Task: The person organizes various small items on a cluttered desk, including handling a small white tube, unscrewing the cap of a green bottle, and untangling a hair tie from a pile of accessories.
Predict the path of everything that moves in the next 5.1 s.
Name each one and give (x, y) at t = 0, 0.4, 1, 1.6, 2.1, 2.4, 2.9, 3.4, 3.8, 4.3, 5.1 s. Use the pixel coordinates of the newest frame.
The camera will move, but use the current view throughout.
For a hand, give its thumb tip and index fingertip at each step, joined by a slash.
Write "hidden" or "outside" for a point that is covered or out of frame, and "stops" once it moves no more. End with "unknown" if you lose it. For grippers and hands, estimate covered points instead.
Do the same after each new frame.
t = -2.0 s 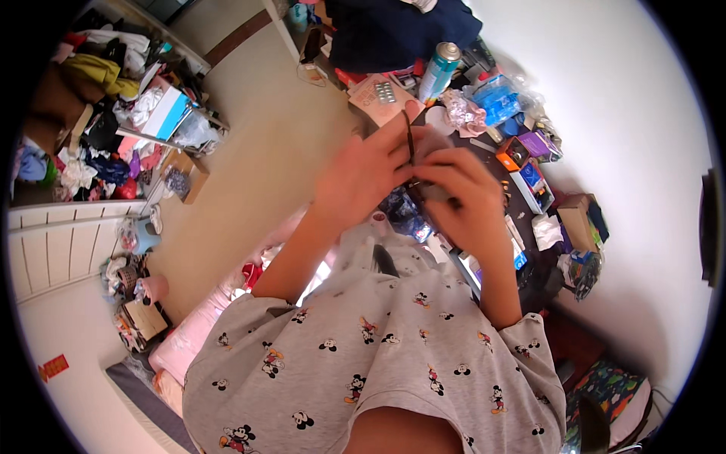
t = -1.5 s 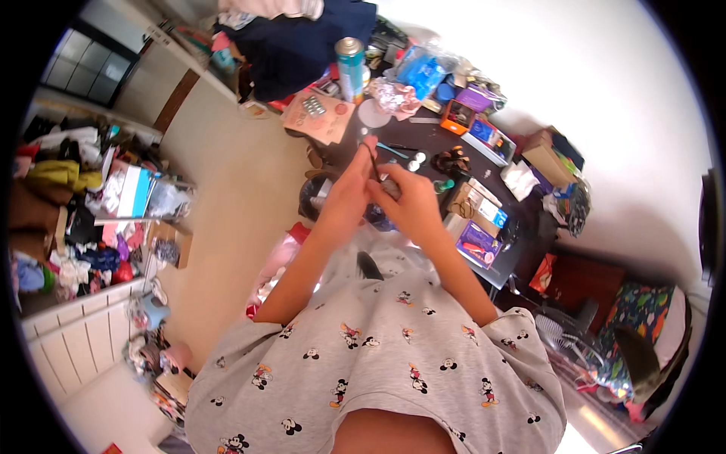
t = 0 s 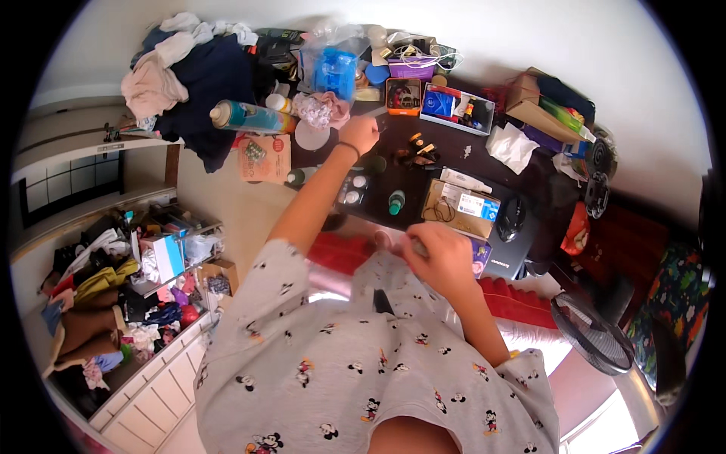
metal ruler: (378, 111) (378, 111) (378, 111) (378, 111) (375, 120) (374, 129) (372, 131) (360, 127) (351, 137) (326, 200) (329, 204)
small grey-pink wiping cloth: (417, 246) (449, 242) (399, 236) (421, 245) (482, 241) (484, 232) (474, 232) (455, 229) (394, 198) (355, 179) (369, 172)
left hand: (377, 129)/(373, 127) (377, 132)/(372, 129) (300, 221)/(295, 219) (360, 129)/(358, 123) (364, 127)/(360, 118) (366, 139)/(359, 131) (363, 139)/(357, 137) (350, 133)/(351, 135) (325, 157)/(331, 152) (305, 215)/(310, 208) (300, 228)/(305, 218)
right hand: (404, 238)/(412, 235) (438, 231)/(443, 229) (379, 227)/(384, 225) (401, 233)/(407, 231) (468, 225)/(470, 226) (472, 216)/(474, 216) (462, 216)/(465, 216) (441, 215)/(444, 214) (385, 208)/(392, 181) (357, 197)/(342, 176) (373, 200)/(350, 180)

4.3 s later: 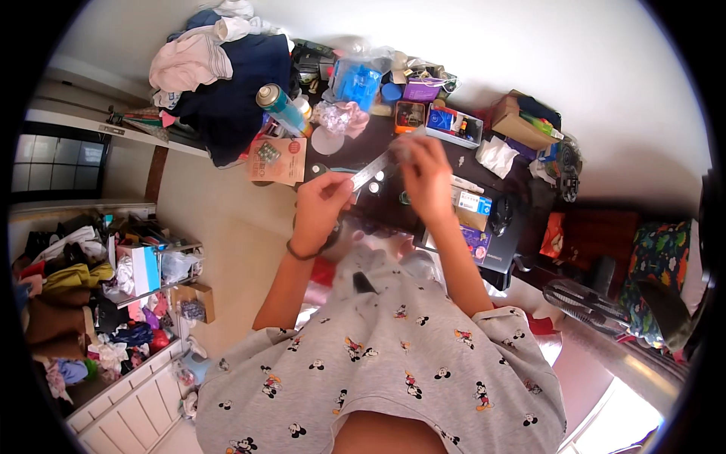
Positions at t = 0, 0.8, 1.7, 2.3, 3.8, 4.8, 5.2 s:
metal ruler: (373, 168) (389, 159) (407, 163) (410, 137) (444, 149) (409, 200) (401, 199)
small grey-pink wiping cloth: (404, 148) (437, 122) (452, 137) (410, 170) (460, 186) (435, 146) (421, 150)
left hand: (352, 181)/(354, 177) (359, 181)/(361, 175) (380, 181)/(383, 176) (388, 174)/(392, 167) (381, 186)/(384, 173) (403, 203)/(409, 163) (397, 195)/(404, 159)
right hand: (401, 165)/(395, 143) (434, 148)/(426, 126) (450, 148)/(451, 127) (410, 177)/(407, 153) (457, 151)/(454, 151) (439, 157)/(437, 129) (425, 166)/(421, 144)

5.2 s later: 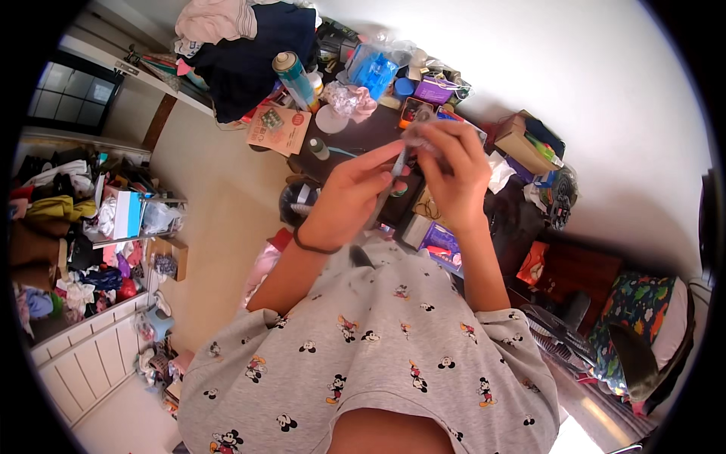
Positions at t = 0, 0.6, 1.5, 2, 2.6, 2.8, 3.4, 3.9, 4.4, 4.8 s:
metal ruler: (392, 179) (400, 188) (381, 156) (413, 170) (451, 158) (462, 149) (445, 153) stops
small grey-pink wiping cloth: (422, 135) (420, 148) (397, 196) (443, 214) (470, 199) (473, 183) (464, 184) stops
left hand: (390, 173)/(404, 141) (391, 163)/(411, 132) (368, 149)/(380, 132) (401, 148)/(403, 140) (422, 137)/(422, 138) (428, 131)/(426, 132) (425, 141)/(421, 139) (425, 131)/(422, 131) stops
right hand: (423, 151)/(423, 128) (417, 158)/(422, 136) (398, 216)/(395, 200) (435, 207)/(440, 198) (476, 173)/(473, 175) (480, 162)/(476, 165) (470, 162)/(467, 166) (467, 155)/(468, 155) stops

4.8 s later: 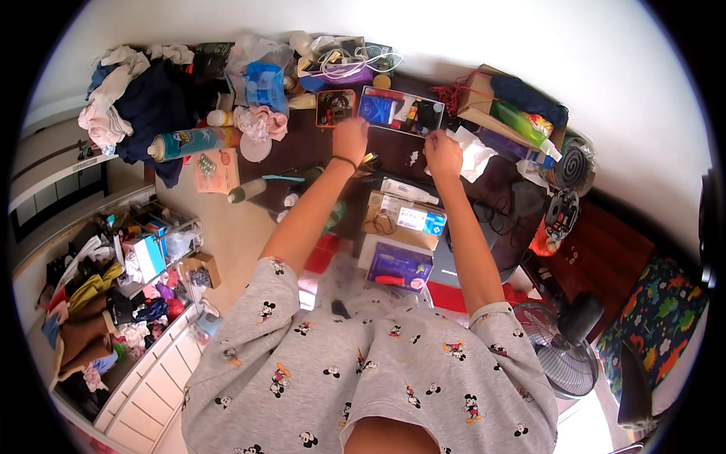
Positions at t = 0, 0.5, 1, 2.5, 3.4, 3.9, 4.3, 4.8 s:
small grey-pink wiping cloth: (429, 169) (419, 177) (408, 187) (392, 210) (371, 199) (299, 199) (275, 249) (244, 285)
pale yellow bottle with white pump top: (302, 101) (302, 101) (302, 101) (302, 95) (257, 132) (246, 196) (231, 265) (205, 288)
left hand: (366, 121)/(362, 121) (370, 129)/(367, 126) (335, 114)/(335, 114) (310, 106)/(310, 90) (258, 131)/(252, 120) (247, 198)/(270, 174) (241, 245)/(264, 207) (235, 269)/(242, 223)
right hand: (428, 135)/(432, 137) (430, 136)/(433, 137) (405, 171)/(409, 164) (402, 187)/(404, 181) (374, 172)/(374, 166) (306, 204)/(313, 166) (274, 247)/(242, 248) (249, 273)/(213, 275)

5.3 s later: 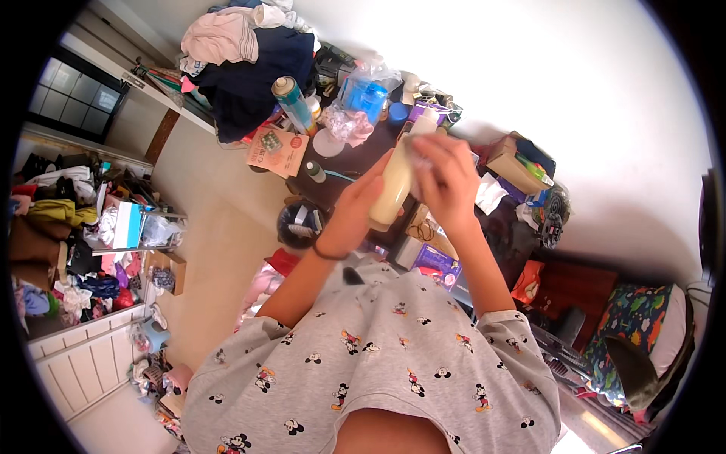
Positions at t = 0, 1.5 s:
small grey-pink wiping cloth: (420, 157) (398, 185)
right hand: (411, 175)/(405, 157) (405, 196)/(393, 183)

